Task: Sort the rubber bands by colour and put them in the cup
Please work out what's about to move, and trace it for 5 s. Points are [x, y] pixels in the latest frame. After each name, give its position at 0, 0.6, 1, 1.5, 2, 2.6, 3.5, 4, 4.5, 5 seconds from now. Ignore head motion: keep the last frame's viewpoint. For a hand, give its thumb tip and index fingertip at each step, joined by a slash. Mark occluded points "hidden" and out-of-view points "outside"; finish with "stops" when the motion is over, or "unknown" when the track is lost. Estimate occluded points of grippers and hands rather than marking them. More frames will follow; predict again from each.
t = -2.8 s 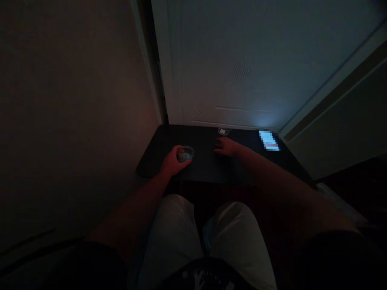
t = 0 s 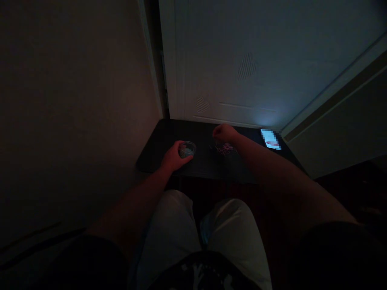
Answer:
small bunch of pink rubber bands: [215, 139] [188, 144] [186, 148] hidden hidden [188, 151] stops
small bunch of pink rubber bands: [226, 148] [226, 148] [226, 148] [226, 148] [226, 148] hidden hidden [221, 147] [219, 148] [206, 147]
right hand: [214, 137]/[213, 137] [188, 140]/[187, 140] [186, 146]/[186, 146] [187, 147]/[186, 147] [186, 150]/[186, 152] [205, 134]/[199, 134] [221, 146]/[218, 147] [217, 150]/[220, 144] [215, 150]/[218, 149] [213, 138]/[215, 144]

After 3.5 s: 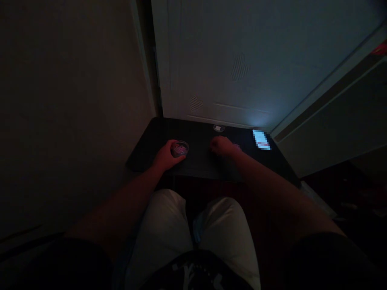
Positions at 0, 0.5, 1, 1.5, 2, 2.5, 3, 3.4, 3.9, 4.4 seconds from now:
small clear plastic cup: [180, 149] [179, 149] [180, 149] [181, 149] [179, 151] [179, 151] [181, 149] [177, 147] [167, 143] [163, 143]
small bunch of pink rubber bands: hidden [214, 147] [212, 148] [199, 147] [181, 145] [178, 149] hidden hidden hidden hidden
left hand: [184, 157]/[178, 143] [184, 157]/[178, 143] [184, 157]/[178, 143] [185, 158]/[180, 143] [185, 159]/[182, 145] [186, 159]/[180, 144] [185, 158]/[180, 141] [180, 155]/[175, 140] [170, 147]/[162, 136] [167, 148]/[158, 136]
right hand: [214, 146]/[212, 146] [210, 149]/[214, 144] [208, 149]/[211, 149] [206, 138]/[209, 144] [178, 128]/[181, 137] [176, 140]/[181, 149] [195, 131]/[193, 135] [216, 152]/[216, 152] [197, 150]/[195, 150] [183, 145]/[181, 147]

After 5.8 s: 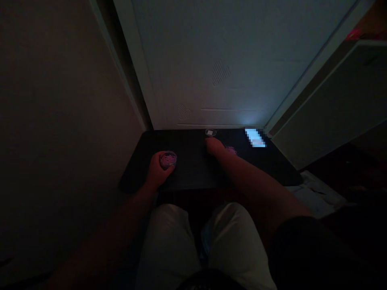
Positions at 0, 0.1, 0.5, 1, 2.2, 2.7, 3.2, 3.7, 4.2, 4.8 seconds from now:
small clear plastic cup: [168, 160] [169, 160] [173, 161] [169, 163] [173, 161] [172, 161] [172, 161] [174, 161] [207, 158] [209, 159]
few loose pink rubber bands: hidden hidden [194, 146] [169, 160] hidden hidden hidden hidden hidden hidden
left hand: [172, 167]/[166, 154] [174, 167]/[167, 154] [178, 168]/[171, 155] [179, 169]/[172, 157] [179, 169]/[172, 155] [178, 168]/[171, 155] [178, 168]/[171, 155] [180, 169]/[173, 155] [213, 165]/[204, 152] [214, 168]/[207, 154]
right hand: [207, 146]/[206, 146] [207, 148]/[205, 147] [194, 146]/[191, 146] [169, 160]/[171, 161] [192, 153]/[189, 151] [219, 156]/[229, 142] [224, 156]/[227, 152] [237, 155]/[238, 149] [222, 156]/[228, 152] [225, 145]/[225, 147]

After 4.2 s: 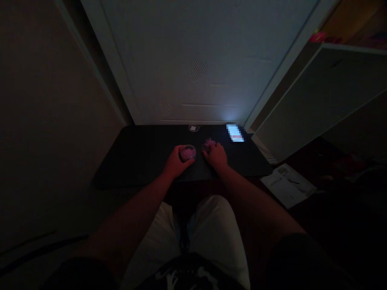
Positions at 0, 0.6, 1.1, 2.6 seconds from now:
pile of pink rubber bands: [209, 146] [206, 143] [189, 149] [210, 142]
right hand: [204, 151]/[210, 147] [206, 140]/[206, 143] [191, 149]/[189, 151] [204, 145]/[210, 138]

